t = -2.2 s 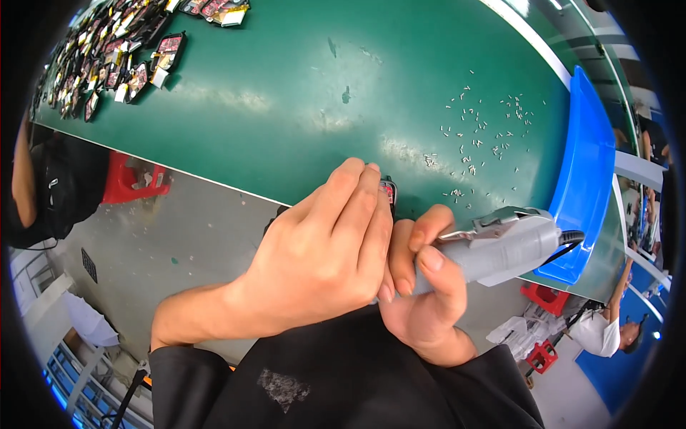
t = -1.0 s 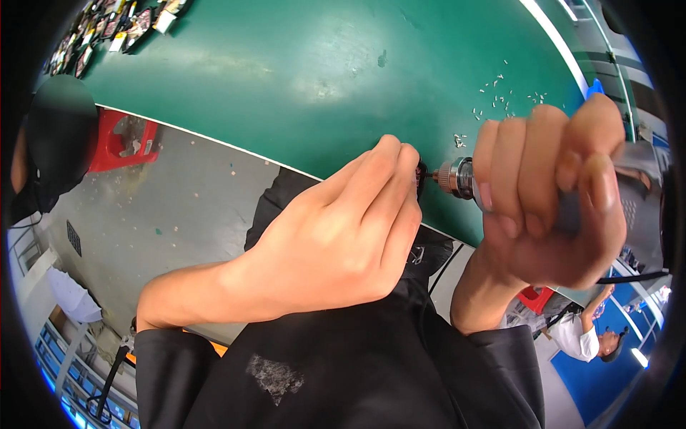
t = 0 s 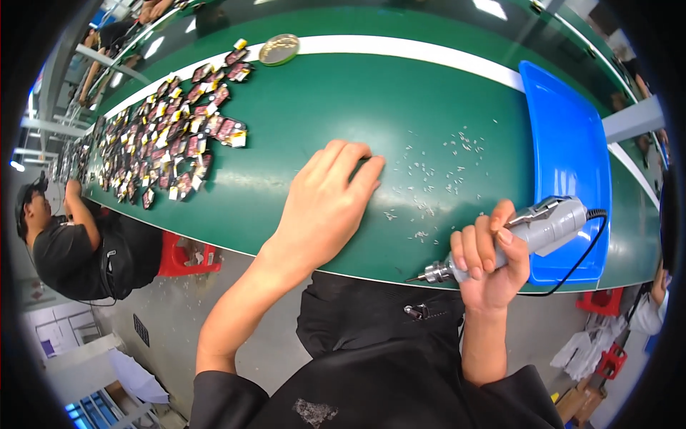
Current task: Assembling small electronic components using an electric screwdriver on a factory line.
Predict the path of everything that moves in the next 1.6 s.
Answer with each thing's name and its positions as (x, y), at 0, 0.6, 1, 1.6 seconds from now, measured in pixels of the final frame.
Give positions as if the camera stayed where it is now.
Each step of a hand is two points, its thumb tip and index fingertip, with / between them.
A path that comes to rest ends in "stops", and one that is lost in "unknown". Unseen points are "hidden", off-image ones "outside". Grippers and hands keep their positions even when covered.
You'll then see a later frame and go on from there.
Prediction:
grey electric screwdriver: (514, 238) (525, 242) (506, 260) (495, 265)
left hand: (363, 181)/(373, 162) (369, 226)/(363, 235) (376, 267)/(384, 276) (378, 272)/(377, 278)
right hand: (507, 229)/(501, 226) (519, 236)/(512, 230) (554, 238)/(549, 225) (541, 252)/(538, 232)

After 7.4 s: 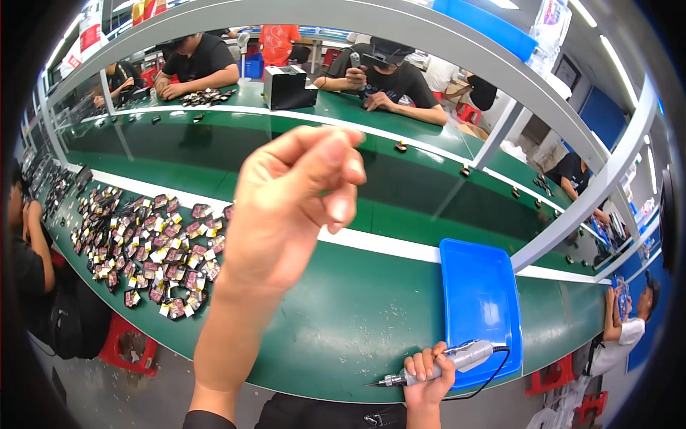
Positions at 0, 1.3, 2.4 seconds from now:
left hand: (330, 136)/(357, 128) (405, 192)/(410, 188) (409, 197)/(406, 186)

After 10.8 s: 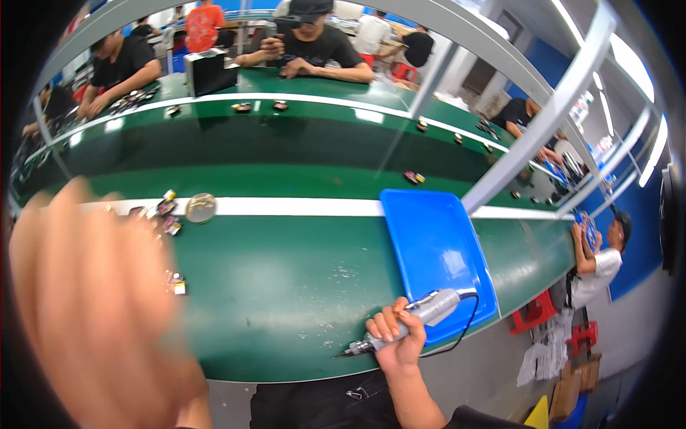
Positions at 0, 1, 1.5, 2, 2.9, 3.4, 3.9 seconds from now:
left hand: (114, 363)/(133, 393) (293, 117)/(346, 155) (329, 167)/(342, 145) (341, 189)/(346, 131) (345, 187)/(337, 109) (346, 190)/(313, 127) (353, 198)/(321, 138)

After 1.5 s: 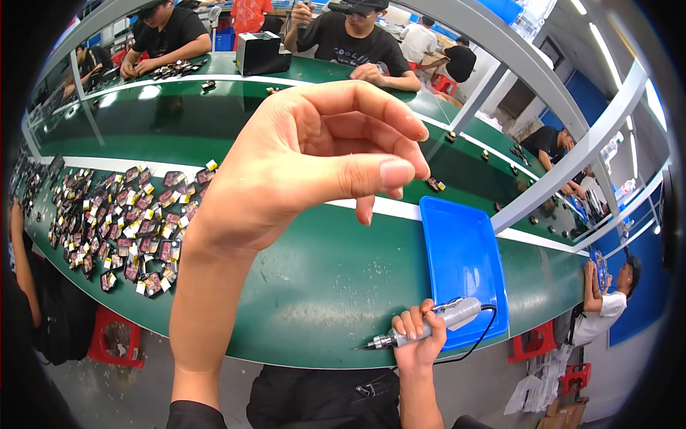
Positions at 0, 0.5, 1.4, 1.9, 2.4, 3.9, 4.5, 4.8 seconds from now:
grey electric screwdriver: (433, 322) hidden hidden hidden hidden (435, 321) (433, 326) (400, 340)
black electronic module with red circuit board and battery: hidden hidden hidden hidden hidden (387, 173) (315, 290) (302, 321)
left hand: (403, 153)/(410, 135) (408, 178)/(414, 121) (419, 175)/(411, 98) (421, 178)/(390, 110) (425, 187)/(394, 123) (385, 184)/(385, 163) (298, 300)/(320, 275) (287, 336)/(301, 310)

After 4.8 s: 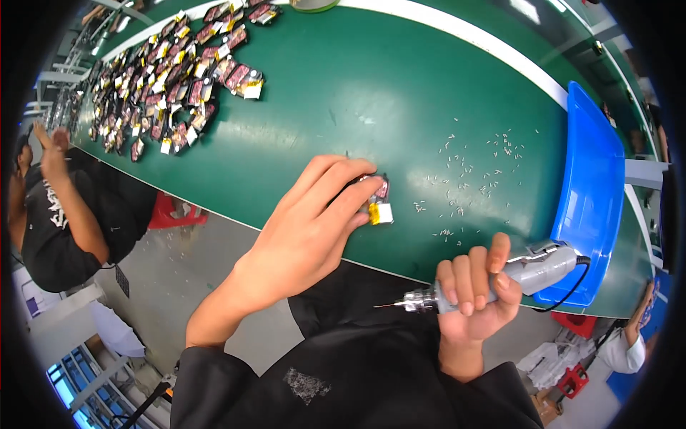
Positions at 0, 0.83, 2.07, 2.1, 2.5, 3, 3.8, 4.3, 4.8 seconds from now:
grey electric screwdriver: (504, 279) (450, 290) (440, 203) (439, 205) (544, 266) (545, 276) (550, 274) (536, 306) (526, 299)
black electronic module with red circuit board and battery: (377, 198) (394, 219) (396, 222) (394, 220) (383, 228) hidden hidden hidden hidden
left hand: (350, 216)/(380, 183) (363, 242)/(375, 213) (359, 234)/(371, 212) (358, 234)/(370, 211) (353, 247)/(375, 217) (331, 132)/(344, 101) (390, 198)/(395, 198) (401, 281)/(402, 282) (402, 276)/(401, 287)
right hand: (504, 273)/(499, 267) (435, 287)/(427, 273) (460, 181)/(449, 193) (448, 174)/(442, 189) (517, 267)/(510, 220) (549, 267)/(542, 258) (546, 270)/(542, 263) (580, 310)/(581, 294) (569, 306)/(571, 287)

